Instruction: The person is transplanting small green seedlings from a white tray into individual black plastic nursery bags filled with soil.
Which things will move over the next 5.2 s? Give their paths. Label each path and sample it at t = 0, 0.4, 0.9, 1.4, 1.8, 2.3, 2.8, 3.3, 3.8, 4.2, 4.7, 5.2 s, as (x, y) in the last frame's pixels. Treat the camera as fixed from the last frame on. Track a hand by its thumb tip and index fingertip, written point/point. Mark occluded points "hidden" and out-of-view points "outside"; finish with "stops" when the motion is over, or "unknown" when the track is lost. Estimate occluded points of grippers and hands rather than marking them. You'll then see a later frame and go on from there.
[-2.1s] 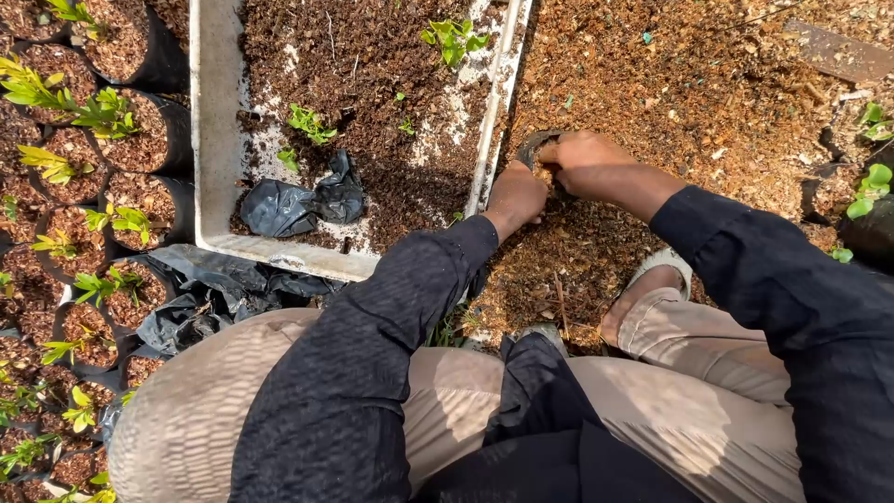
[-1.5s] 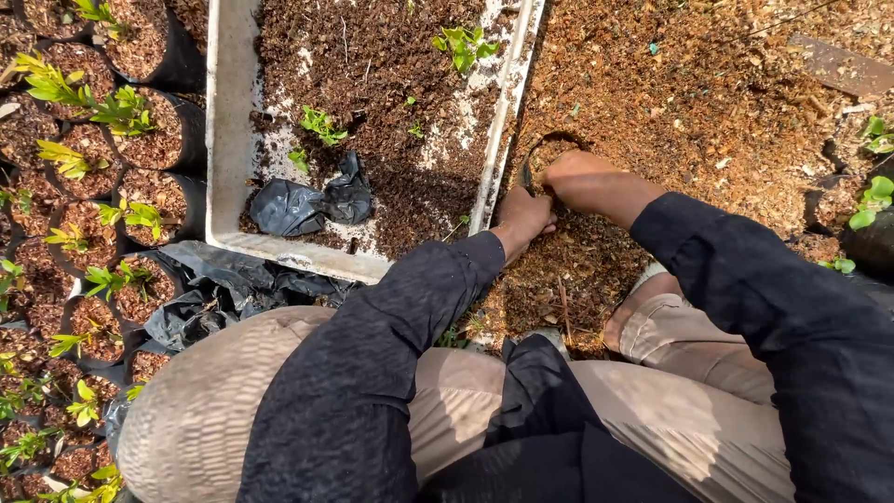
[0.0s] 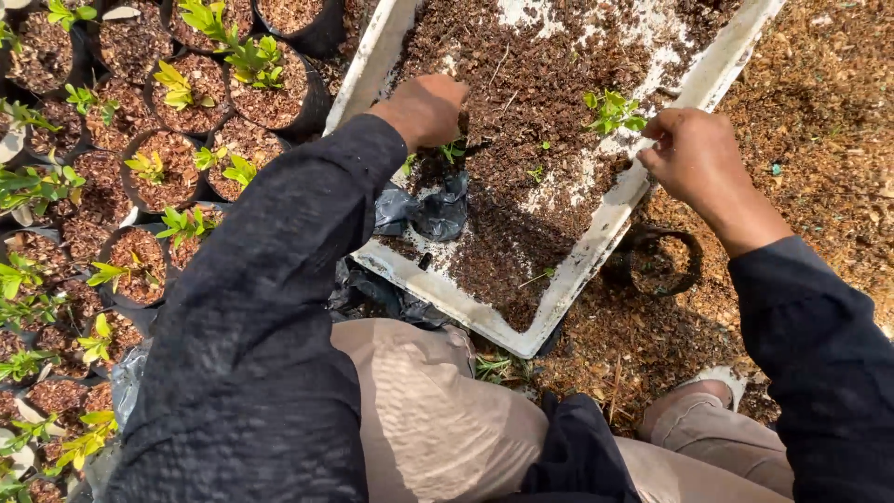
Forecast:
small bunch of green seedlings: (536, 173) (536, 173) (538, 176) (531, 180) (537, 165) (576, 144) (584, 149) (595, 153) (593, 160) (585, 160) (590, 159) (595, 161)
leafy green seedling clump: (451, 149) (451, 149) (451, 149) (451, 149) (451, 149) (451, 149) (451, 149) (451, 149) (451, 149) (472, 149) (524, 217) (524, 217)
left hand: (440, 122)/(456, 112) (495, 121)/(514, 118) (522, 174)/(525, 168) (512, 185)/(526, 162) (527, 170)/(528, 163) (569, 148)/(567, 136) (573, 155)/(572, 130) (556, 125)/(567, 107) (404, 154)/(415, 125) (448, 148)/(463, 135) (508, 91)/(517, 51) (517, 122)/(515, 99)
right hand: (645, 155)/(644, 145) (546, 155)/(545, 132) (548, 160)/(547, 151) (538, 166)/(536, 155) (570, 154)/(572, 147) (585, 157)/(587, 149) (569, 171)/(578, 153) (591, 167)/(593, 154) (591, 165)/(593, 155) (585, 169)/(588, 158) (592, 164)/(595, 156) (599, 169)/(602, 161)

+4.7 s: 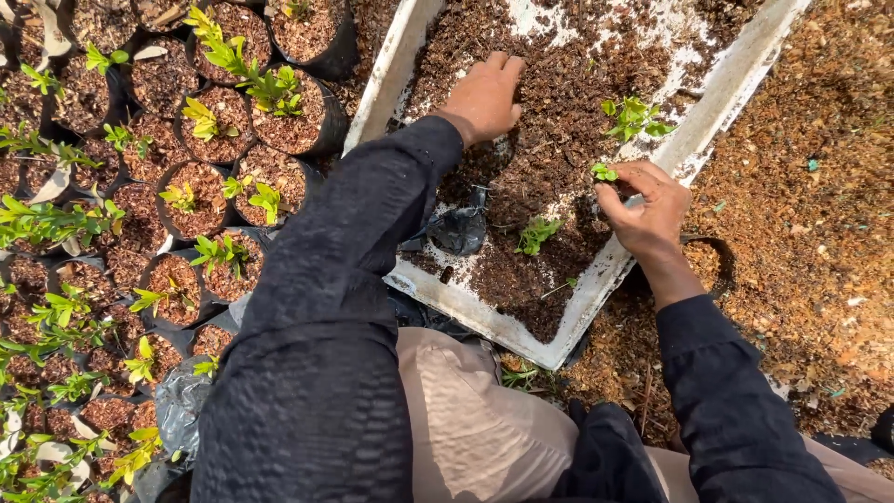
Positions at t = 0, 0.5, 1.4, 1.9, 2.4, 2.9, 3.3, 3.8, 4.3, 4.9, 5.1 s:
small bunch of green seedlings: (603, 172) (613, 173) (618, 168) (665, 151) (735, 152) (761, 162) (791, 162) (805, 177) (790, 171) (707, 167) (708, 219)
left hand: (517, 110)/(523, 70) (527, 139)/(525, 116) (571, 114)/(582, 115) (639, 156)/(656, 136) (707, 152)/(728, 122) (737, 152)/(776, 104) (767, 157)/(805, 96) (790, 195)/(836, 124) (774, 190)/(837, 130) (712, 177)/(730, 138) (704, 230)/(738, 191)
right hand: (604, 179)/(608, 171) (612, 184)/(615, 176) (616, 177)/(620, 164) (660, 173)/(670, 151) (721, 177)/(732, 155) (747, 196)/(762, 170) (777, 180)/(797, 164) (779, 191)/(797, 164) (787, 204)/(794, 172) (722, 176)/(724, 123) (755, 204)/(769, 157)

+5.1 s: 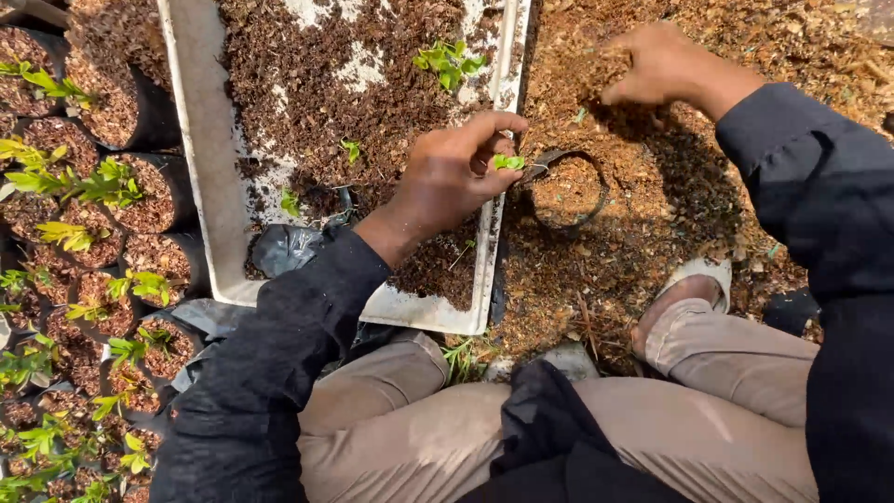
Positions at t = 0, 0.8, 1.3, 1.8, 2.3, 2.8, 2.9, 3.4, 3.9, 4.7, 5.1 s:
small bunch of green seedlings: (508, 162) (517, 218) (543, 214) (566, 195) (558, 192) (584, 198) (585, 201) (588, 212) (584, 213) (574, 216) (574, 216)
left hand: (514, 173)/(519, 124) (517, 219)/(528, 180) (547, 221)/(547, 190) (567, 202)/(572, 169) (559, 202)/(564, 170) (557, 209)/(588, 178) (558, 215)/(587, 188) (576, 247)/(604, 216) (579, 248)/(592, 210) (555, 232)/(565, 194) (547, 200)/(555, 189)
right hand: (601, 107)/(603, 49) (559, 219)/(557, 220) (585, 207)/(577, 190) (645, 194)/(612, 172) (600, 222)/(590, 185) (611, 145)/(598, 126) (590, 154)/(565, 98) (586, 194)/(543, 185) (594, 164)/(590, 125) (602, 217)/(587, 187) (586, 205)/(585, 188)

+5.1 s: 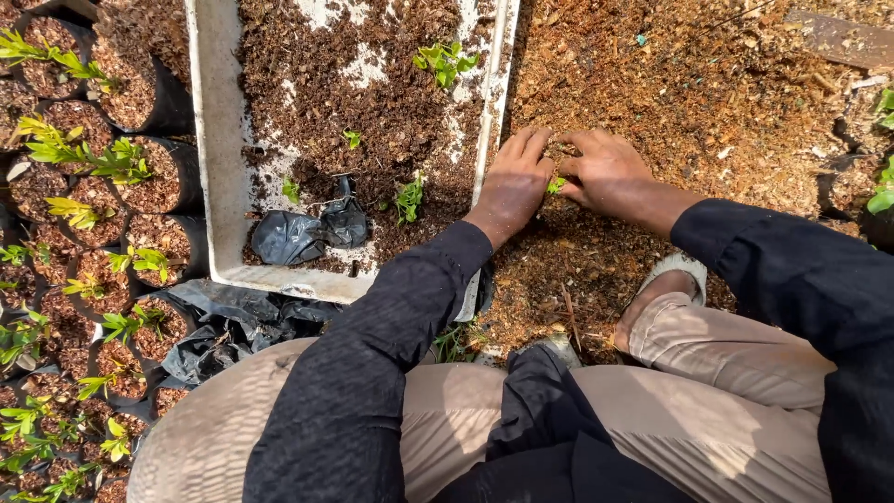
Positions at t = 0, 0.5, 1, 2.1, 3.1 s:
black nursery bag with soil: (557, 182) (557, 182) (557, 182) (521, 199) (549, 207)
small bunch of green seedlings: (555, 184) (555, 184) (555, 184) (538, 191) (546, 197)
left hand: (530, 185)/(537, 174) (531, 149)/(543, 136) (527, 184)/(526, 182) (533, 181)/(538, 164) (539, 224)/(546, 178)
right hand: (565, 188)/(565, 173) (562, 193)/(557, 171) (566, 181)/(550, 165) (552, 194)/(553, 148) (563, 173)/(560, 133)

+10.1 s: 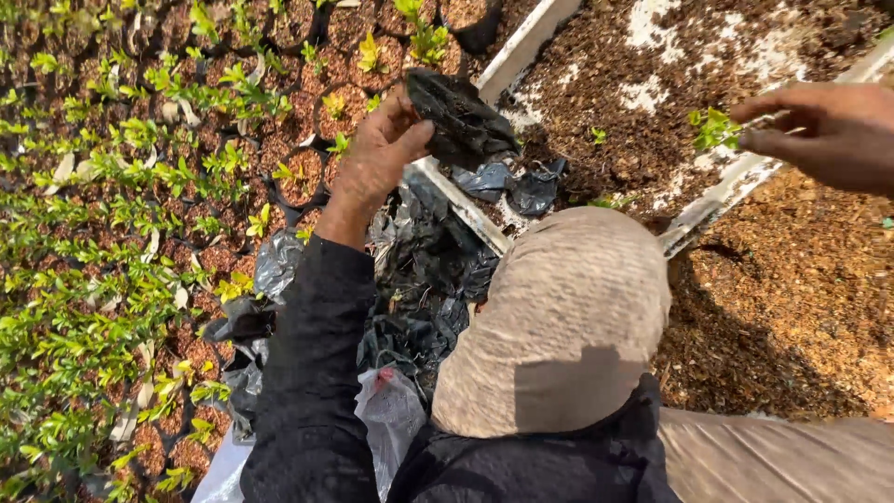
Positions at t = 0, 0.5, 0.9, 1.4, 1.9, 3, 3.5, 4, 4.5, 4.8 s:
empty black nursery bag: (461, 119) (636, 118) (673, 130) (726, 106) (763, 99) (724, 88) (636, 16) (862, 168) (792, 279) (754, 280)
left hand: (434, 129)/(430, 116) (624, 128)/(616, 143) (637, 140)/(633, 108) (686, 113)/(728, 69) (677, 127)/(750, 51) (722, 146)/(782, 86) (599, 51)/outside (785, 173)/outside (759, 286)/(801, 244) (729, 285)/(767, 247)
right hand: (721, 139)/(705, 111) (678, 107)/(674, 86) (721, 75)/(723, 49) (736, 102)/(770, 56) (821, 102)/(826, 59) (662, 109)/(650, 84) (744, 50)/outside (704, 313)/(693, 280) (809, 263)/(846, 198) (805, 278)/(819, 240)

